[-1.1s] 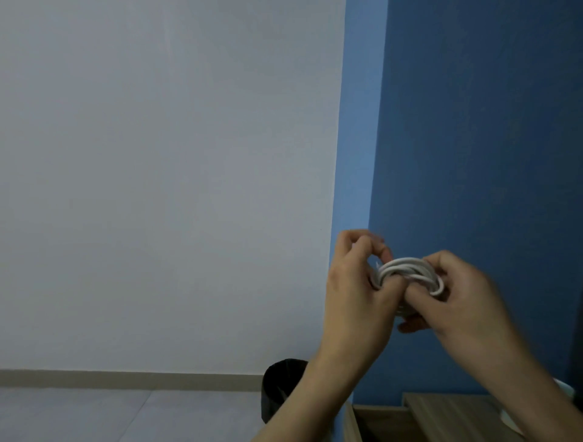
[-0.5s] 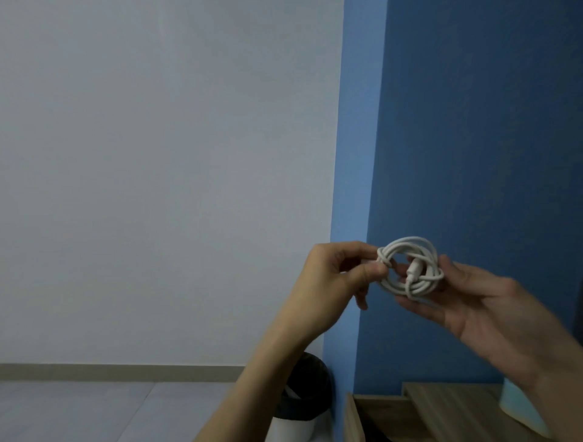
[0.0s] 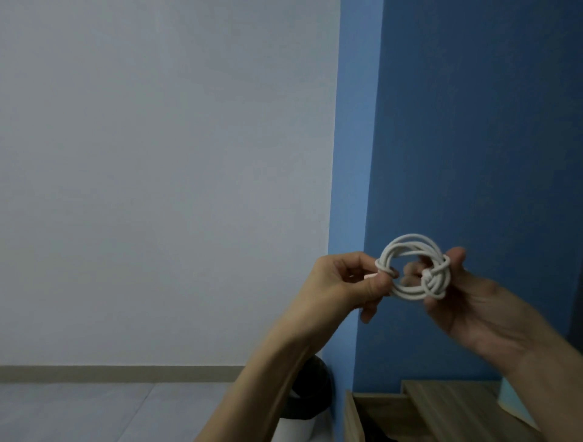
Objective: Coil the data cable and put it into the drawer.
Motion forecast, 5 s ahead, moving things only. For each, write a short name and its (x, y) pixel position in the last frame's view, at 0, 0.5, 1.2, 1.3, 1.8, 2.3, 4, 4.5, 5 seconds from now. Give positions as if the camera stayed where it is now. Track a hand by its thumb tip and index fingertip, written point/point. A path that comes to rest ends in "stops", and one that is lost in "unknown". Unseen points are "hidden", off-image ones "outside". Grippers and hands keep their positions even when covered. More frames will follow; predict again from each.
white data cable: (412, 267) (389, 265) (403, 269) (402, 269) (418, 282) (414, 315) outside outside outside
left hand: (388, 277)/(394, 282) (375, 273)/(367, 279) (388, 269)/(385, 248) (389, 270)/(386, 247) (408, 285)/(404, 262) (395, 305)/(394, 292) unknown
right hand: (420, 244)/(383, 251) (404, 264)/(410, 252) (411, 270)/(397, 246) (411, 277)/(407, 245) (413, 272)/(431, 258) (430, 320)/(422, 296) outside outside outside

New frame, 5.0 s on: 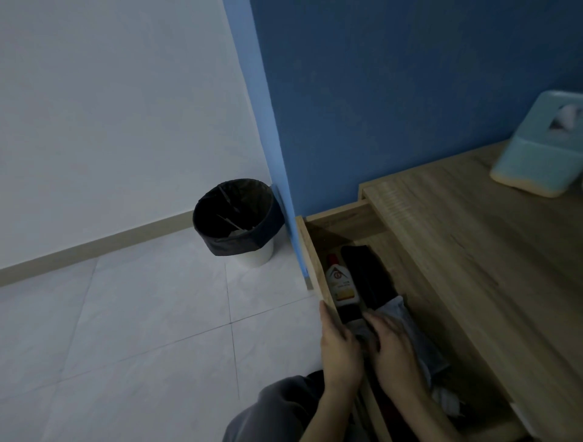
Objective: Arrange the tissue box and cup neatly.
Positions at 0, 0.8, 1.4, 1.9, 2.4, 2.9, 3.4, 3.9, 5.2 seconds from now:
white data cable: (363, 334) (419, 320) hidden hidden hidden hidden hidden hidden hidden
wooden drawer: (383, 326) (454, 319) hidden hidden hidden hidden hidden hidden hidden
light blue tissue box: (545, 146) (545, 146) (545, 146) (545, 146) (537, 148) (569, 153) (574, 152) (582, 142) (578, 141)
left hand: (348, 321)/(323, 296) (396, 286)/(377, 281) unknown
right hand: (371, 332)/(366, 311) (543, 314)/(532, 320) unknown

